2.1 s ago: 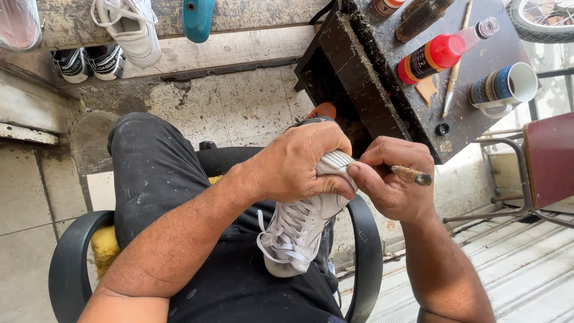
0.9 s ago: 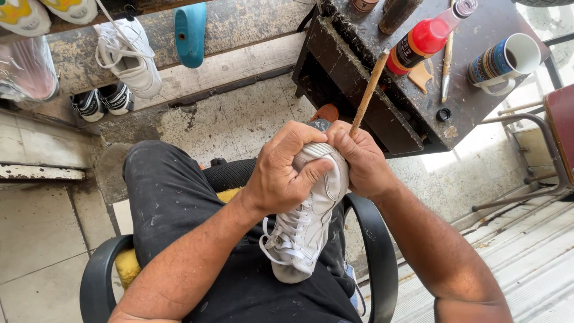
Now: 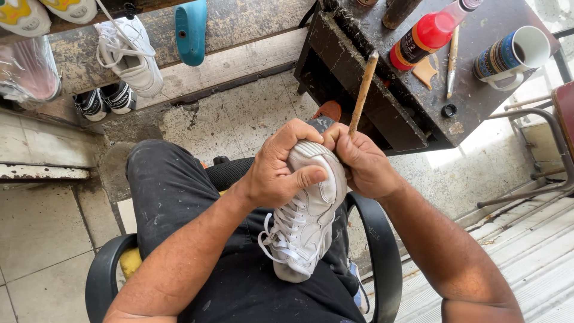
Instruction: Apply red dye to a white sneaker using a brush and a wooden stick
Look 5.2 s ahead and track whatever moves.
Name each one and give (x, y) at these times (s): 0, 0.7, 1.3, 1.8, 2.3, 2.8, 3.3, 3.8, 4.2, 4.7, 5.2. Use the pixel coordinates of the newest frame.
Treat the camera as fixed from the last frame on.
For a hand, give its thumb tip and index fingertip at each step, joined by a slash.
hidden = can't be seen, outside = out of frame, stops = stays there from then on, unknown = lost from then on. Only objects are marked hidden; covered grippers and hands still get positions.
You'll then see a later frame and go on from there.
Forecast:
white lace-up sneaker: (306, 212) (307, 212) (301, 201) (298, 202) (300, 202) (298, 202) (299, 202) (297, 208) (300, 218) (298, 220) (304, 220)
long wooden-handled paintbrush: (359, 109) (367, 116) (446, 196) (388, 202) (388, 206) (385, 204) (409, 174) (400, 252) (374, 276) (379, 270) (425, 119)
left hand: (328, 170)/(320, 141) (323, 161)/(321, 141) (308, 144)/(307, 132) (314, 144)/(311, 128) (316, 146)/(314, 129) (314, 144)/(311, 128) (314, 147)/(311, 130) (320, 174)/(314, 143) (328, 189)/(320, 154) (336, 187)/(325, 154) (336, 174)/(339, 146)
right hand: (341, 136)/(329, 154) (337, 140)/(326, 149) (372, 179)/(380, 172) (332, 159)/(339, 161) (330, 151)/(332, 160) (331, 151)/(330, 162) (343, 154)/(342, 163) (356, 215)/(352, 230) (347, 244)/(346, 254) (342, 231)/(345, 245) (378, 128)/(360, 126)

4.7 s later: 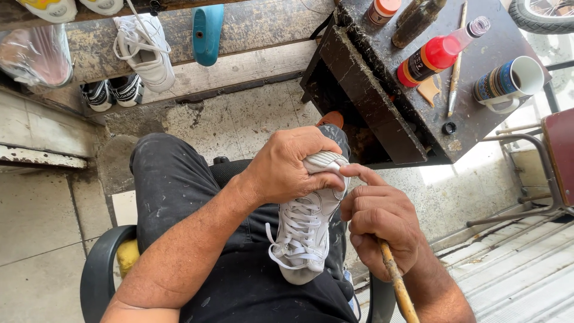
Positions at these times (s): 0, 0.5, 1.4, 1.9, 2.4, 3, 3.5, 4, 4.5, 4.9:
white lace-up sneaker: (308, 216) (314, 216) (314, 216) (311, 211) (301, 191) stops
long wooden-handled paintbrush: (390, 262) (433, 129) (376, 133) (373, 146) (348, 139) (399, 133) (414, 169) (387, 170) (380, 168) (502, 132)
left hand: (346, 187)/(337, 156) (349, 174)/(352, 148) (337, 164)/(336, 151) (330, 162)/(329, 146) (324, 160)/(289, 105) (319, 153)/(299, 108) (321, 149)/(301, 117) (318, 150)/(303, 116) (319, 148)/(302, 116) (327, 146)/(305, 114)
right hand: (357, 224)/(357, 239) (389, 135)/(371, 132) (335, 149)/(343, 170) (332, 153)/(325, 162) (328, 162)/(322, 135) (367, 132)/(349, 136) (350, 159)/(353, 157) (339, 154)/(336, 157) (335, 150)/(332, 157) (443, 128)/(434, 120)

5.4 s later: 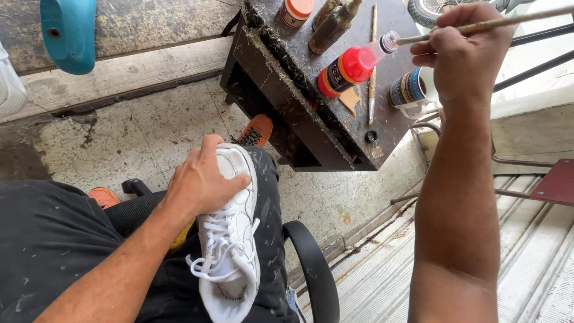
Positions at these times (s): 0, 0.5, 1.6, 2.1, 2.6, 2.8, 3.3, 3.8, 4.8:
long wooden-handled paintbrush: (484, 25) (429, 19) (354, 178) (321, 177) (313, 184) (311, 183) (313, 187) (312, 185) (311, 179)
right hand: (439, 35)/(438, 24) (390, 36)/(398, 37) (299, 178)/(313, 177) (273, 178)/(280, 177) (267, 177)/(273, 185) (266, 177)/(272, 186) (267, 182)/(272, 190) (267, 177)/(272, 185) (265, 176)/(270, 186)

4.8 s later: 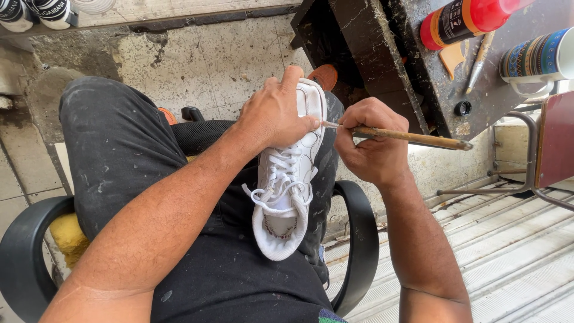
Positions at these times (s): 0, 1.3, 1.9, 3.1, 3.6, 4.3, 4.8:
white lace-up sneaker: (288, 170) (288, 169) (288, 173) (271, 200) (262, 212) (267, 223) (267, 187)
long wooden-handled paintbrush: (396, 135) (391, 129) (354, 110) (321, 161) (282, 187) (277, 202) (312, 135)
left hand: (316, 121)/(299, 80) (314, 121)/(299, 80) (317, 133)/(302, 81) (281, 167)/(262, 102) (266, 172)/(259, 117) (290, 186)/(287, 142) (278, 132)/(264, 59)
right hand: (341, 122)/(346, 132) (338, 132)/(346, 137) (330, 132)/(318, 123) (293, 159)/(299, 157) (254, 187)/(288, 167) (279, 182)/(300, 175) (304, 153)/(316, 165)

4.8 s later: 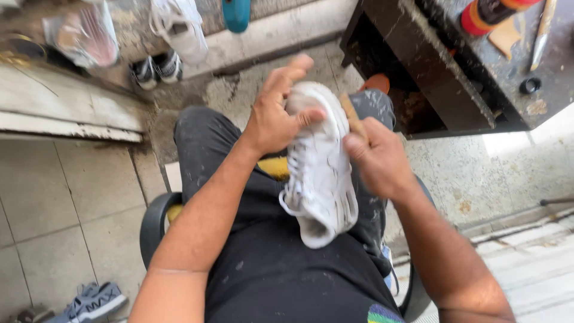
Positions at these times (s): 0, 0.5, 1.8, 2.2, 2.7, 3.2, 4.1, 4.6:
white lace-up sneaker: (318, 166) (304, 156) (325, 152) (327, 150) (338, 127) (339, 128) (311, 155) (194, 121)
long wooden-handled paintbrush: (354, 121) (358, 135) (380, 113) (373, 118) (411, 100) (393, 110) (392, 144) (398, 58)
left hand: (322, 116)/(309, 64) (300, 154)/(300, 125) (330, 136)/(304, 102) (327, 174)/(300, 133) (343, 151)/(304, 110) (345, 147)/(305, 114) (230, 128)/(230, 95) (144, 174)/(151, 147)
right hand: (349, 137)/(362, 148) (340, 160)/(336, 142) (361, 118)/(358, 156) (357, 130)/(359, 153) (374, 127)/(370, 113) (356, 144)/(368, 107) (363, 185)/(355, 159) (363, 101)/(351, 73)

